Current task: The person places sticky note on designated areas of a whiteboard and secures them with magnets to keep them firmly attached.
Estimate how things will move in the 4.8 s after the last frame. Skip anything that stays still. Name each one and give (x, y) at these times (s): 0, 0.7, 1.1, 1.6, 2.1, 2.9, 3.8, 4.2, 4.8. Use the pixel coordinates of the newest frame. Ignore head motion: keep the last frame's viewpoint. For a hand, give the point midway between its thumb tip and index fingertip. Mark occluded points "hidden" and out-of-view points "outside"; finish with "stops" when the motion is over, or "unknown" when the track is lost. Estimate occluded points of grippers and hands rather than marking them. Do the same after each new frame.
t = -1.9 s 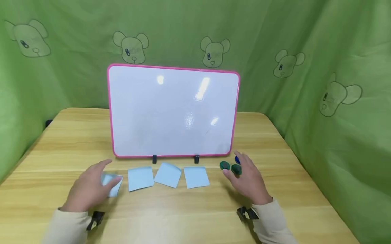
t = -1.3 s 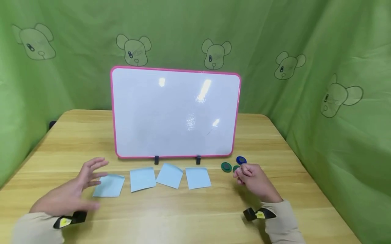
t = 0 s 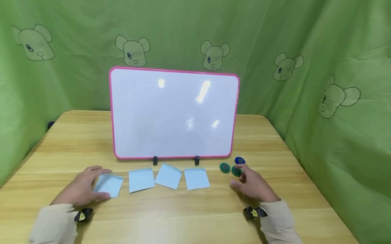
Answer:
light blue sticky note: (109, 186) (108, 187) (108, 188) (109, 186) (112, 185) (114, 175) (118, 169) (120, 163) (123, 157)
round green magnet: (236, 171) (236, 171) (235, 168) (234, 168) (234, 171) (236, 175) (228, 169) (226, 164) (221, 157)
left hand: (123, 183) (122, 185) (119, 189) (121, 184) (121, 179) (120, 172) (125, 165) (127, 160) (129, 154)
right hand: (242, 174) (240, 174) (241, 173) (241, 174) (242, 175) (245, 171) (238, 166) (236, 161) (231, 154)

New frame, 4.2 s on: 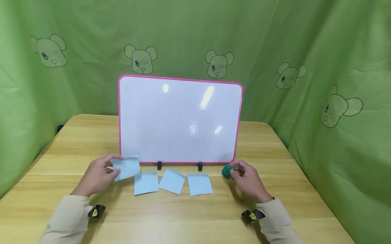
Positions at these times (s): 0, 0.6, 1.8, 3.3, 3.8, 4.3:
light blue sticky note: (126, 167) (129, 162) (136, 149) (143, 135) (143, 132) (144, 128)
round green magnet: (229, 171) (224, 163) (214, 148) (204, 135) (202, 130) (197, 127)
left hand: (132, 165) (135, 159) (141, 146) (147, 132) (148, 129) (150, 125)
right hand: (239, 168) (234, 161) (225, 147) (215, 134) (213, 129) (208, 126)

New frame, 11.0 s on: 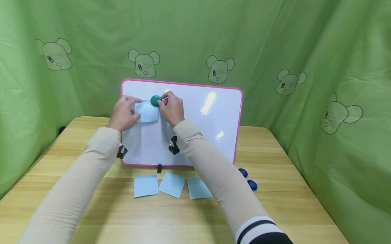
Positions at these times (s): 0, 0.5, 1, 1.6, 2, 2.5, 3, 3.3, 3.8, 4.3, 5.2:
left hand: (151, 108) (150, 107) (150, 107) (150, 108) (148, 110) (147, 114) (145, 122) (146, 127) (148, 137) (151, 149) (155, 168)
right hand: (171, 100) (170, 99) (173, 100) (183, 105) (192, 109) (202, 116) (213, 126) (218, 132) (224, 142) (229, 151) (231, 169)

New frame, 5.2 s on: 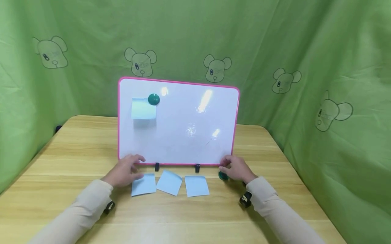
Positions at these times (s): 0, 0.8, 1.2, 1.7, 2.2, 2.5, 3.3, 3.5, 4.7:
light blue sticky note: (144, 185) (144, 185) (143, 184) (146, 183) (146, 180) (147, 178) (147, 171) (148, 169) (157, 156)
round green magnet: (223, 176) (223, 175) (223, 174) (223, 173) (225, 170) (225, 168) (226, 162) (226, 161) (223, 152)
left hand: (155, 167) (152, 183) (152, 182) (150, 180) (152, 174) (151, 173) (153, 166) (154, 164) (165, 152)
right hand: (229, 166) (231, 175) (230, 175) (231, 173) (236, 170) (235, 168) (235, 165) (235, 163) (232, 153)

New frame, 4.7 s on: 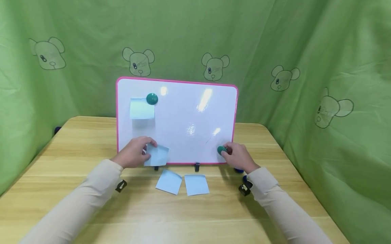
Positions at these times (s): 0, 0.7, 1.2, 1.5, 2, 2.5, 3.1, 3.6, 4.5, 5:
light blue sticky note: (156, 155) (161, 149) (164, 145) (166, 143) (168, 140) (171, 136) (174, 131) (176, 128) (179, 122) (181, 118)
round green magnet: (222, 150) (221, 144) (219, 141) (219, 139) (219, 136) (218, 132) (215, 127) (213, 124) (209, 116) (205, 112)
left hand: (164, 151) (168, 145) (170, 141) (171, 140) (173, 137) (175, 133) (179, 127) (182, 124) (185, 119) (186, 116)
right hand: (231, 152) (230, 146) (229, 143) (229, 140) (228, 137) (227, 133) (225, 129) (224, 124) (220, 118) (217, 113)

